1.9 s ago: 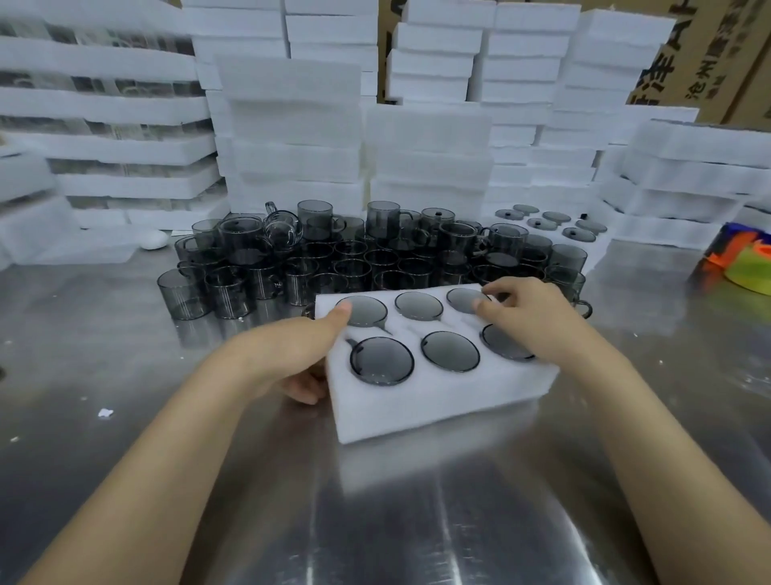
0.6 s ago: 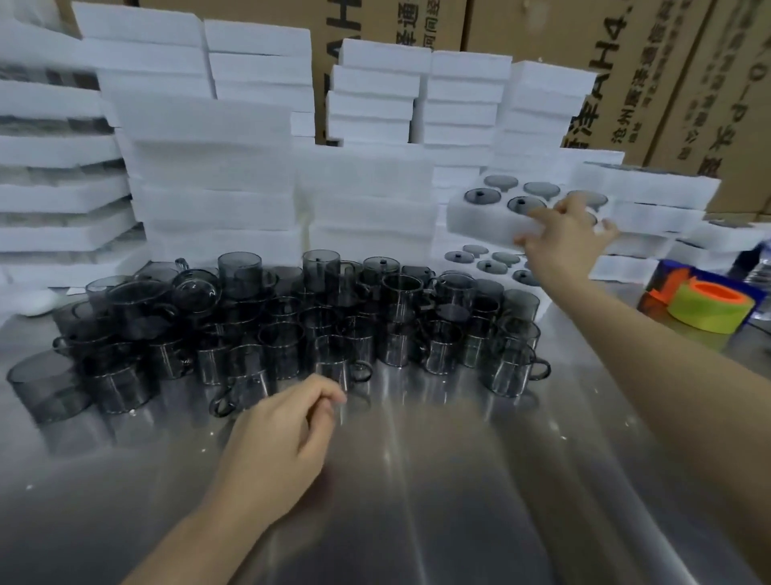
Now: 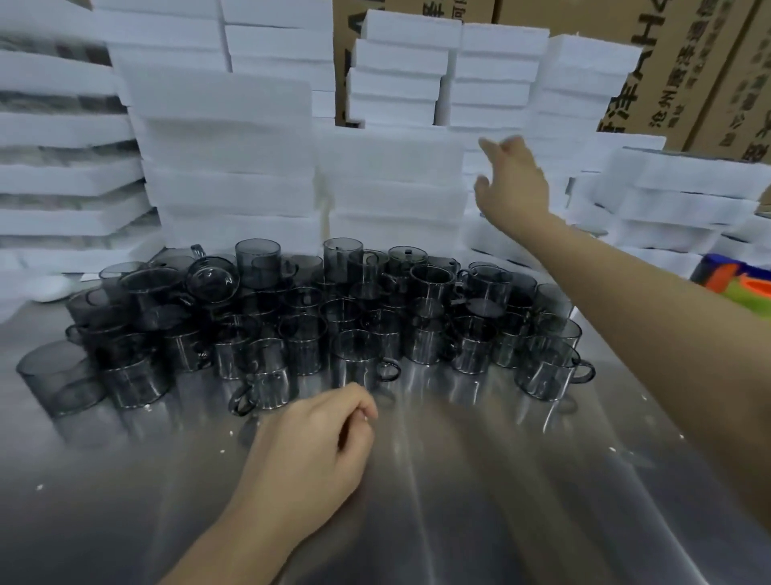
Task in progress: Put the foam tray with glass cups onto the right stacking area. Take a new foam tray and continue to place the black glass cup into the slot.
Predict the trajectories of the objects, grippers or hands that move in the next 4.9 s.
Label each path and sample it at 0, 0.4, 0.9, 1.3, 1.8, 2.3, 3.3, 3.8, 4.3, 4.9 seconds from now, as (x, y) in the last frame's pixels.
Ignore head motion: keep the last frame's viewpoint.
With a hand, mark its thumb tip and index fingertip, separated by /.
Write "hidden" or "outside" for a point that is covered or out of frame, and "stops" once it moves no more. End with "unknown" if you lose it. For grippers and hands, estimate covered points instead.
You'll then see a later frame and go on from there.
white foam tray filled with cups: (555, 217) (557, 231) (561, 262) stops
white six-slot foam tray: (389, 154) (385, 148) (286, 240) outside (390, 484) (377, 498) outside stops
black glass cup: (359, 358) (359, 358) (359, 358) (359, 358) (359, 358) (353, 346) (319, 356) (295, 343) (303, 381) (293, 405)
left hand: (358, 415)/(369, 428) (340, 406)/(353, 416) (288, 377)/(297, 365) (188, 355)/(221, 347) (226, 345)/(243, 349) (266, 378)/(271, 355) (297, 390)/(293, 305) (303, 370)/(272, 301) (265, 352)/(292, 331) (232, 361)/(240, 356)
right hand: (486, 175)/(488, 140) (399, 174)/(398, 137) (334, 281)/(384, 272) outside (403, 361)/(405, 415) (384, 341)/(395, 364) (339, 371)/(322, 321) (339, 383)/(322, 315) (332, 412)/(319, 372) (324, 416)/(293, 350)

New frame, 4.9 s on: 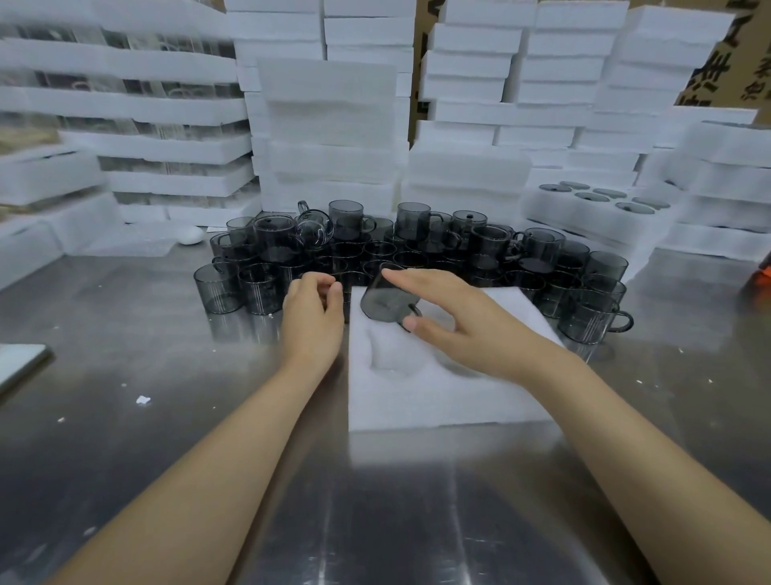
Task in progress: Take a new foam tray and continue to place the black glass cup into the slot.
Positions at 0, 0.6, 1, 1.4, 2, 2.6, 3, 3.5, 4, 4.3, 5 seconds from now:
black glass cup: (352, 285) (352, 285) (351, 279) (340, 264) (414, 251) (359, 251) (324, 251) (429, 261) (428, 257) (428, 259) (469, 243)
left hand: (332, 284)/(336, 283) (343, 292)/(338, 276) (338, 287)/(326, 270) (334, 266)/(321, 238) (382, 269)/(386, 225) (278, 301)/(298, 294) (290, 270)/(320, 248) (391, 270)/(403, 229) (388, 262)/(401, 233) (386, 262)/(401, 235) (331, 277)/(373, 265)
right hand: (404, 316)/(385, 268) (388, 329)/(366, 277) (385, 330)/(362, 278) (383, 335)/(375, 298) (418, 284)/(435, 228) (421, 294)/(415, 249) (412, 301)/(398, 269) (411, 287)/(436, 208) (406, 287)/(428, 222) (403, 295)/(421, 230) (453, 252)/(480, 246)

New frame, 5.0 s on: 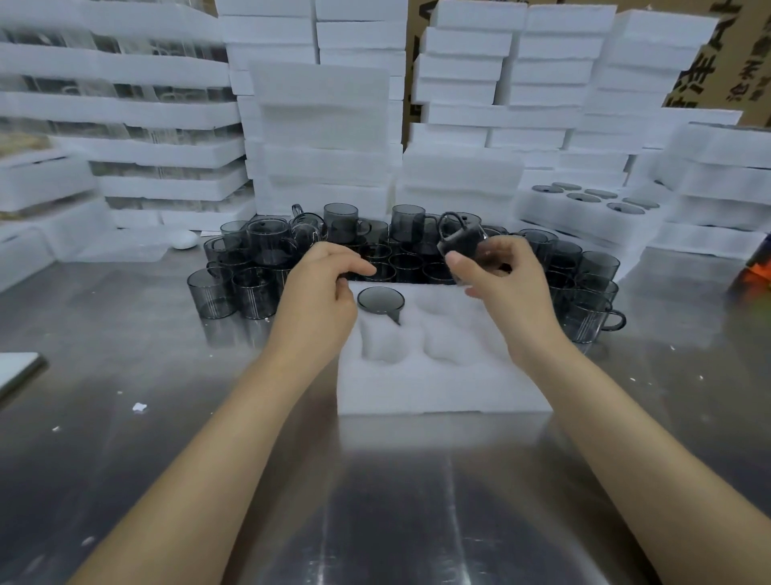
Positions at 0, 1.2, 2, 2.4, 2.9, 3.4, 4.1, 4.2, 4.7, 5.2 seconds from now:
black glass cup: (464, 245) (437, 290) (430, 301) (429, 300) (435, 302) stops
black glass cup: (270, 239) (270, 239) (270, 239) (270, 239) (271, 234) (431, 222) (446, 252) (446, 253) (483, 243) (494, 284)
left hand: (328, 280)/(369, 268) (288, 307)/(290, 268) (302, 270)/(297, 271) (305, 268)/(302, 245) (280, 254)/(283, 250) (389, 264)/(383, 300) (388, 294)/(389, 312) (387, 294)/(391, 313) (412, 270)/(405, 306) (367, 280)/(383, 297)
right hand: (449, 254)/(475, 248) (444, 303)/(426, 257) (412, 324)/(411, 289) (411, 324)/(411, 288) (410, 324)/(410, 288) (427, 292)/(450, 224) (441, 285)/(452, 218) (440, 289)/(449, 218) (463, 264)/(504, 221) (497, 295)/(476, 246)

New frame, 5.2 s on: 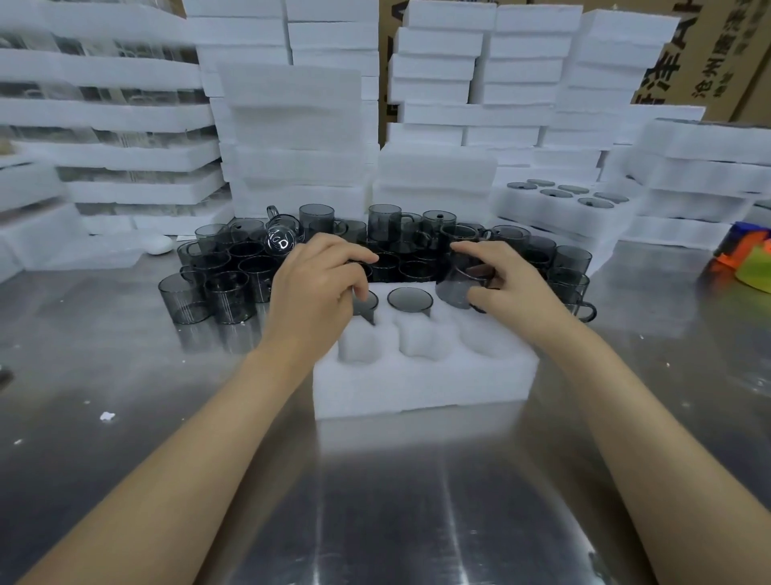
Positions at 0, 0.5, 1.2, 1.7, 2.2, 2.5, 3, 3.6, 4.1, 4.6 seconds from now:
black glass cup: (465, 280) (460, 291) (455, 294) stops
black glass cup: (283, 233) (283, 233) (283, 233) (282, 231) (285, 222) (291, 202) (364, 210) (400, 279) (364, 317) (360, 332)
left hand: (339, 279)/(355, 296) (336, 282)/(354, 296) (281, 284)/(299, 264) (304, 257)/(300, 265) (303, 255)/(303, 242) (297, 259)/(310, 225) (370, 280)/(380, 248) (362, 275)/(365, 235) (312, 270)/(326, 255) (304, 278)/(327, 273)
right hand: (470, 290)/(448, 243) (476, 299)/(439, 268) (427, 310)/(438, 276) (427, 311)/(435, 277) (425, 311)/(436, 276) (427, 311)/(437, 276) (409, 302)/(423, 214) (374, 315)/(402, 259) (350, 353)/(357, 278) (352, 350)/(335, 291)

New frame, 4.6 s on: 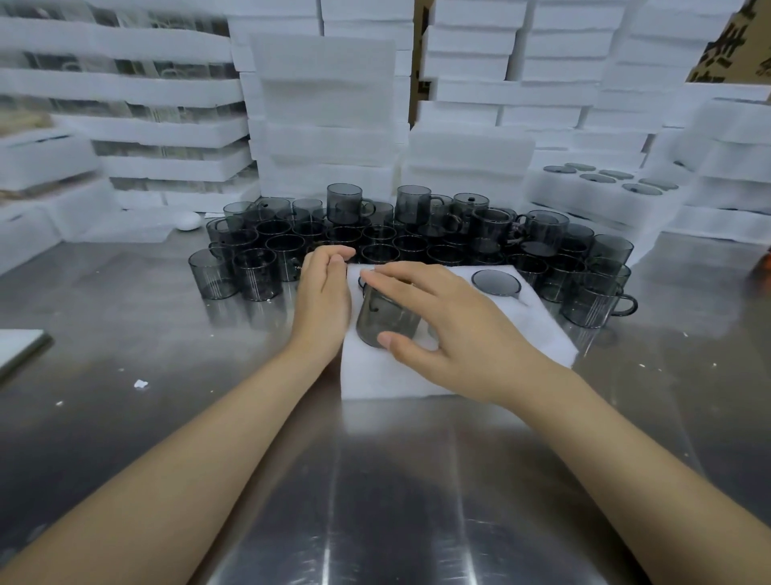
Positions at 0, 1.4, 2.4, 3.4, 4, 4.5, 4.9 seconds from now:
black glass cup: (389, 314) (372, 333) (393, 331) stops
black glass cup: (258, 274) (267, 274) (403, 246) (420, 266) (468, 269) (460, 316) (449, 331)
black glass cup: (213, 274) (213, 274) (213, 274) (213, 274) (213, 274) (211, 273) (249, 273)
left hand: (333, 257)/(356, 253) (313, 280)/(289, 251) (365, 250)/(385, 262) (400, 279)/(389, 236) (352, 241)/(356, 241) (258, 263)/(229, 251) (282, 276)/(264, 274)
right hand: (382, 332)/(366, 271) (372, 375)/(353, 308) (428, 285)/(450, 211) (437, 270)/(430, 230) (473, 290)/(445, 243) (439, 309)/(420, 255) (422, 333)/(413, 280)

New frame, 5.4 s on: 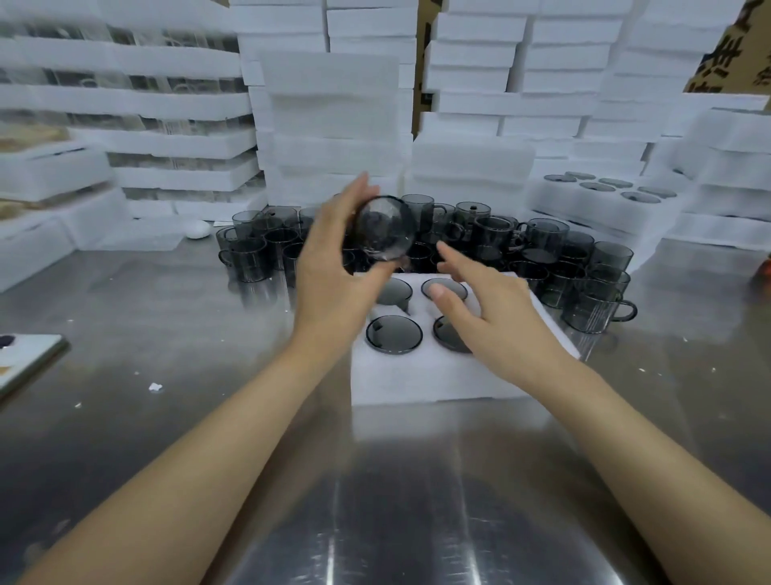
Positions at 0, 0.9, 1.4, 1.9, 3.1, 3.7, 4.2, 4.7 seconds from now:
black glass cup: (384, 228) (431, 260) (437, 267) (436, 270) (422, 288) (525, 275) (524, 291) (526, 314)
left hand: (399, 255)/(358, 170) (432, 301)/(426, 224) (424, 304)/(427, 224) (420, 301)/(421, 222) (400, 277)/(426, 255) (380, 270)/(409, 264) (380, 272)/(410, 273) (384, 274)/(414, 278)
right hand: (432, 281)/(435, 238) (419, 294)/(436, 233) (426, 303)/(432, 235) (424, 304)/(434, 236) (421, 318)/(410, 248) (503, 259)/(529, 256) (493, 270)/(515, 273) (491, 283)/(542, 307)

